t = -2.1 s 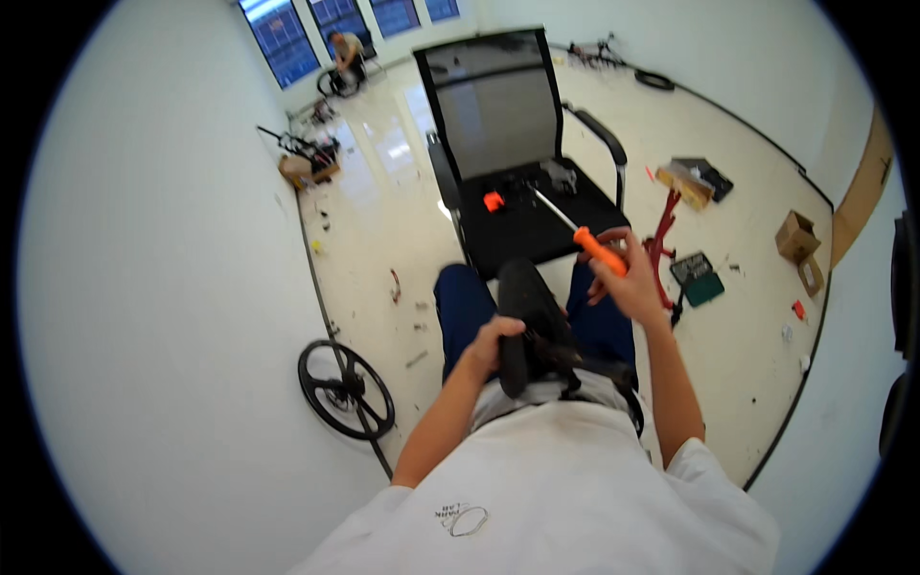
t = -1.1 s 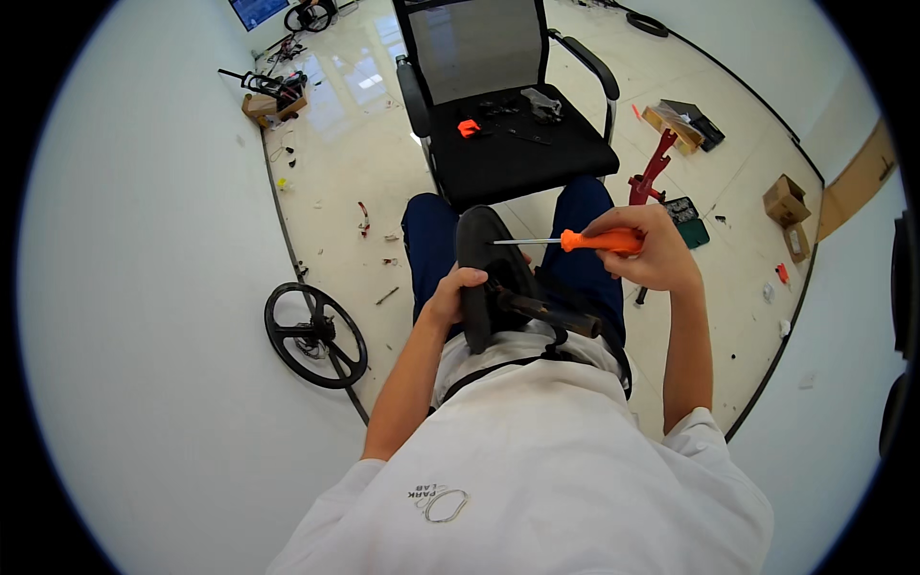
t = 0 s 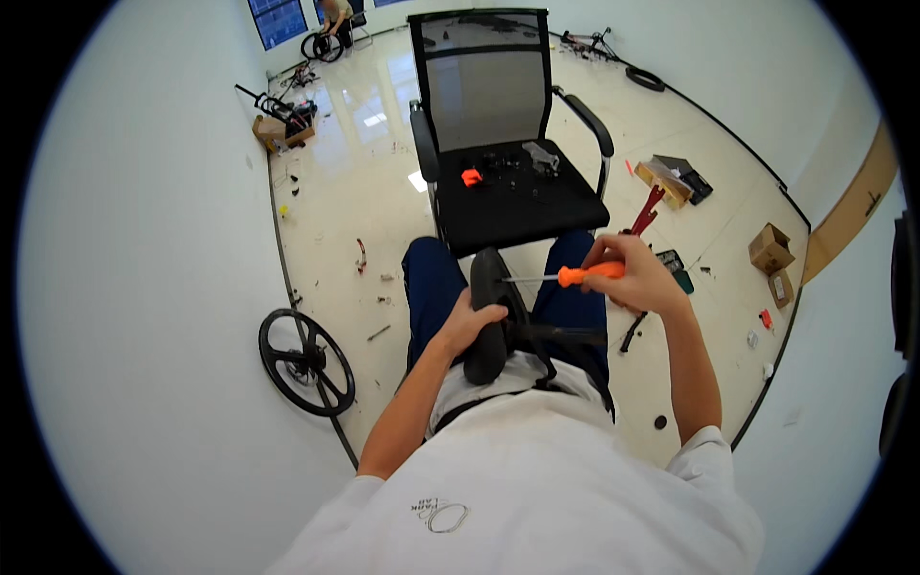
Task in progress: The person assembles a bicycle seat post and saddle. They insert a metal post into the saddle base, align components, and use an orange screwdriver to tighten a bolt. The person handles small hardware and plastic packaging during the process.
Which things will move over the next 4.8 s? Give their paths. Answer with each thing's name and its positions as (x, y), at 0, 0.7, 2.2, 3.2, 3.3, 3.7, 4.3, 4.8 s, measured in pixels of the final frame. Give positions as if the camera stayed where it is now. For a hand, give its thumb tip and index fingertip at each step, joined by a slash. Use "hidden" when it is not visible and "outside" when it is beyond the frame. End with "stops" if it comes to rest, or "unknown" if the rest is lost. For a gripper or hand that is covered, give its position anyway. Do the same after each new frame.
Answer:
orange-handled screwdriver: (568, 277) (556, 285) (565, 296) (552, 296) (547, 298) (553, 295) (547, 299) (561, 300)
left hand: (503, 309)/(505, 294) (490, 303)/(491, 291) (480, 262)/(506, 271) (476, 268)/(496, 271) (480, 275)/(494, 271) (482, 277)/(494, 275) (480, 274)/(494, 271) (492, 275)/(505, 277)
right hand: (594, 282)/(598, 268) (600, 303)/(606, 271) (610, 310)/(617, 281) (594, 318)/(599, 285) (591, 331)/(598, 291) (594, 319)/(603, 287) (589, 329)/(601, 297) (606, 315)/(612, 293)

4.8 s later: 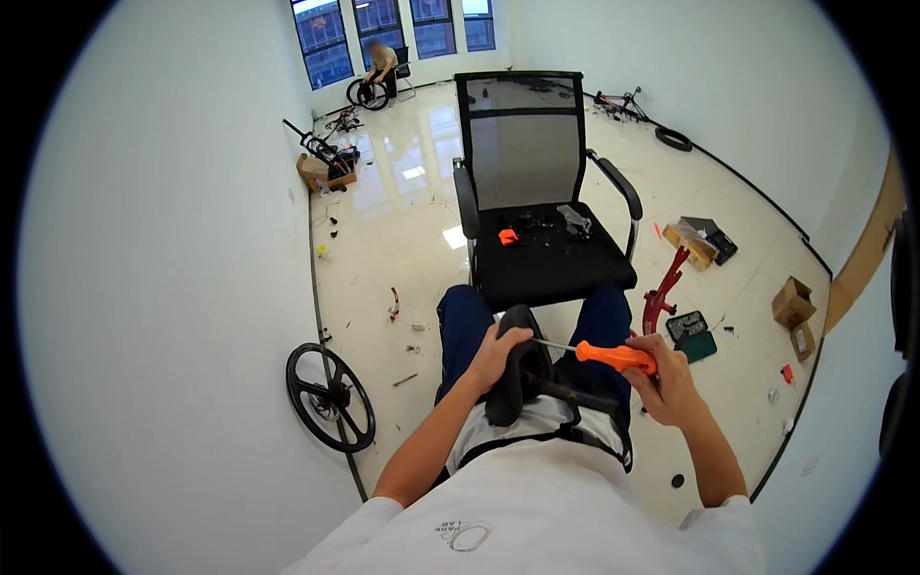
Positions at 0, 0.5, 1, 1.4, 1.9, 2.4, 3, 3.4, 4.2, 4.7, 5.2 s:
left hand: (525, 328)/(536, 331) (510, 312)/(530, 326) (498, 300)/(532, 324) (496, 299)/(532, 324) (493, 297)/(530, 321) (496, 298)/(531, 322) (507, 304)/(537, 327) (505, 303)/(536, 327) (508, 305)/(540, 328) (512, 305)/(542, 328) (518, 314)/(545, 333)
right hand: (630, 366)/(636, 346) (628, 361)/(636, 349) (623, 366)/(631, 355) (618, 371)/(631, 353) (619, 369)/(632, 348) (617, 370)/(628, 344) (606, 377)/(612, 356) (618, 373)/(621, 344) (630, 363)/(637, 353) (624, 383)/(606, 361) (624, 355)/(622, 345)

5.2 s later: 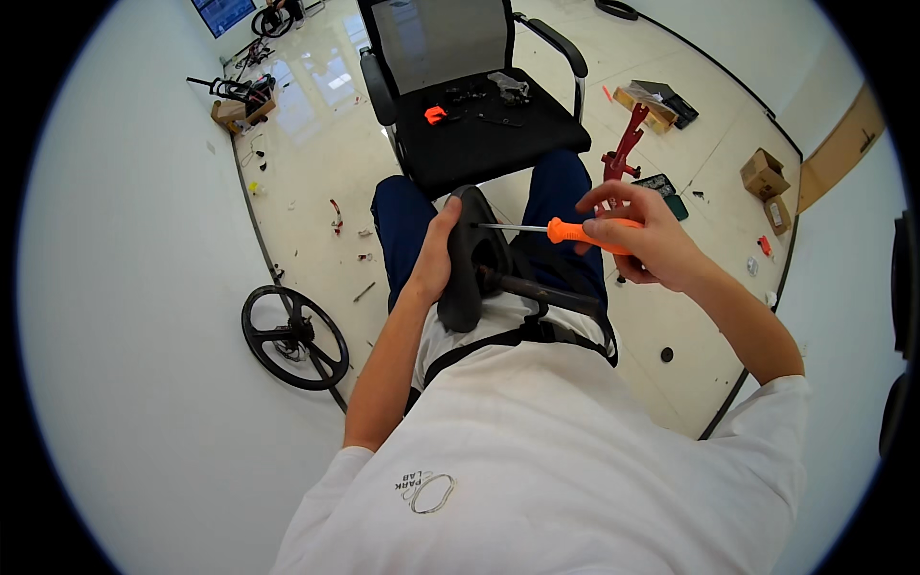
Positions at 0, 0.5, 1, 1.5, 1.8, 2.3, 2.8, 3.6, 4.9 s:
orange-handled screwdriver: (559, 230) (564, 240) (580, 237) (581, 273) (553, 295) (555, 298) (549, 309) (529, 288) (520, 288)
black bicycle saddle with seat post: (474, 257) (479, 262) (488, 259) (423, 222) (414, 221) (417, 214) (430, 212) (403, 212) (393, 208)
left hand: (449, 199)/(488, 215) (483, 248)/(485, 236) (494, 289)/(494, 248) (370, 212)/(420, 184) (350, 220)/(398, 179) (367, 231)/(416, 180) (403, 250)/(444, 204) (409, 260)/(417, 204) (410, 253)/(410, 203)
right hand: (588, 232)/(584, 219) (594, 261)/(576, 233) (608, 236)/(598, 241) (624, 294)/(603, 258) (602, 318)/(569, 284) (603, 320)/(570, 288) (603, 323)/(571, 302) (590, 326)/(580, 287) (565, 333)/(575, 281)

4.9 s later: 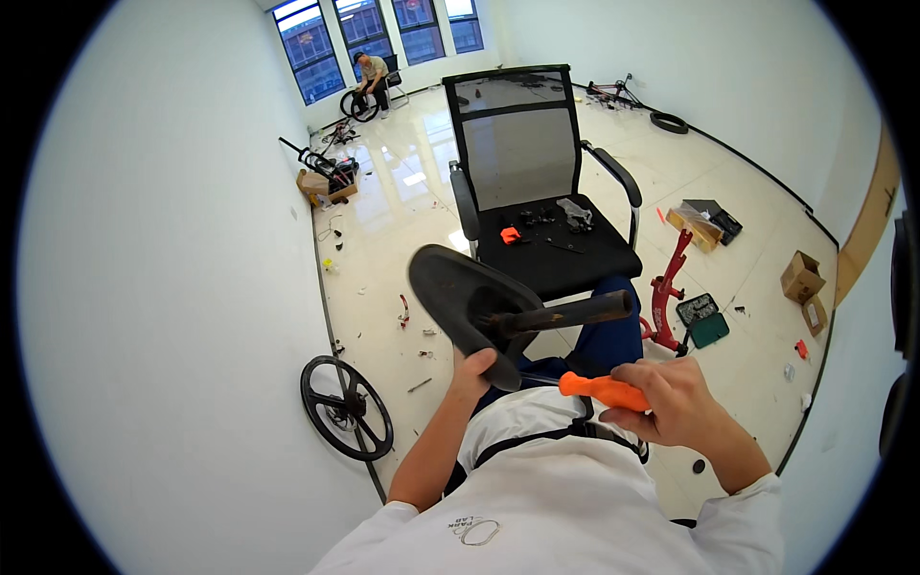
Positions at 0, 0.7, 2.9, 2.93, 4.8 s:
orange-handled screwdriver: (574, 384) (594, 377) (626, 365) (625, 365) (574, 361)
black bicycle saddle with seat post: (476, 313) (549, 354) (562, 395) (562, 395) (510, 389)
left hand: (486, 352)/(488, 312) (536, 338)/(558, 355) (540, 384)/(553, 366) (540, 384)/(553, 367) (493, 375)/(510, 353)
right hand: (603, 421)/(615, 379) (634, 383)/(638, 357) (677, 360)/(669, 343) (677, 360)/(668, 343) (623, 350)/(618, 350)

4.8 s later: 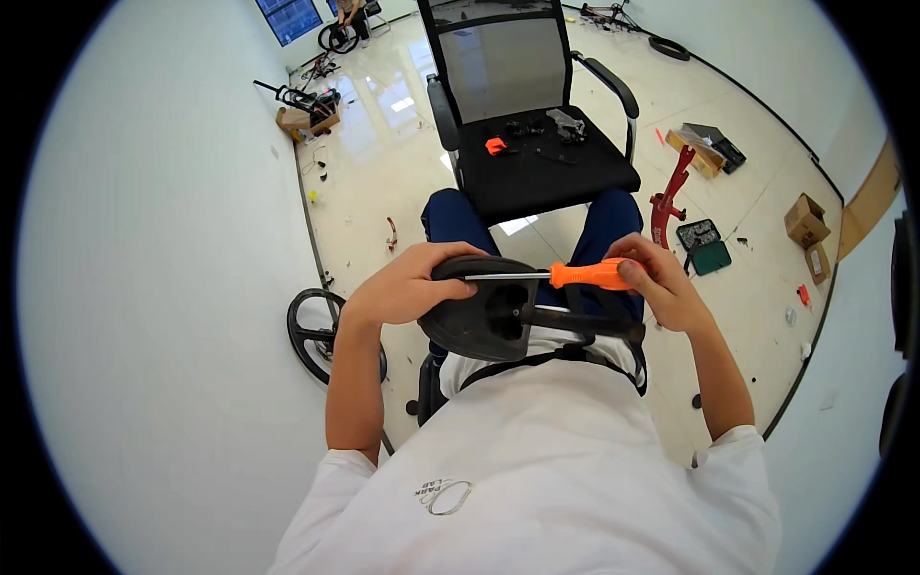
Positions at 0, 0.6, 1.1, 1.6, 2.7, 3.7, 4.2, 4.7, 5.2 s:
orange-handled screwdriver: (562, 275) (576, 267) (571, 269) (578, 266) (573, 269) (567, 262) (568, 258) (570, 262) (559, 254)
black bicycle saddle with seat post: (489, 308) (491, 297) (492, 296) (494, 297) (492, 294) (489, 290) stops
left hand: (468, 292)/(488, 265) (472, 277)/(488, 262) (470, 274)/(484, 262) (474, 276)/(487, 263) (475, 271)/(483, 262) (463, 268)/(473, 257) (465, 261)/(476, 253) (465, 261)/(475, 249) (454, 257)/(462, 246)
right hand: (619, 263)/(613, 264) (631, 258)/(618, 255) (621, 272)/(617, 252) (629, 259)/(620, 255) (629, 271)/(627, 253) (620, 265)/(614, 246) (631, 247)/(610, 232) (627, 244)/(607, 251) (620, 242)/(611, 234)

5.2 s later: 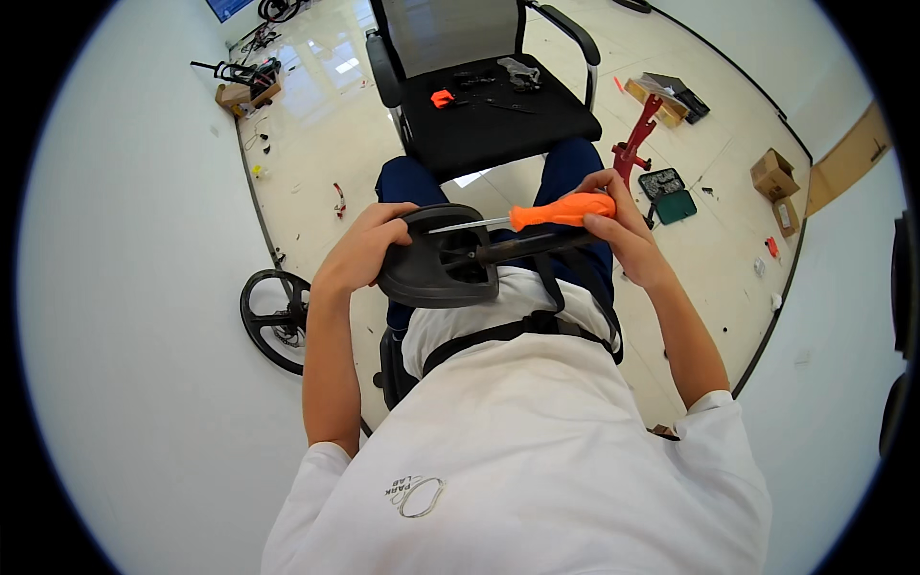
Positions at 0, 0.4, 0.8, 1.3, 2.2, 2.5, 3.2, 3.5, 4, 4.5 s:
left hand: (402, 229)/(411, 213) (400, 229)/(411, 211) (401, 226)/(412, 213) (398, 222)/(408, 216) (407, 233)/(418, 226) (405, 234)/(415, 228) (407, 244)/(424, 229) (403, 241)/(415, 229) (405, 240)/(418, 226) (408, 246)/(425, 227)
right hand: (592, 203)/(580, 192) (582, 195)/(574, 186) (573, 203)/(566, 171) (574, 186)/(565, 181) (579, 215)/(571, 183) (571, 200)/(575, 197) (580, 188)/(579, 200) (578, 209)/(576, 190) (569, 221)/(574, 192) (562, 220)/(571, 223)

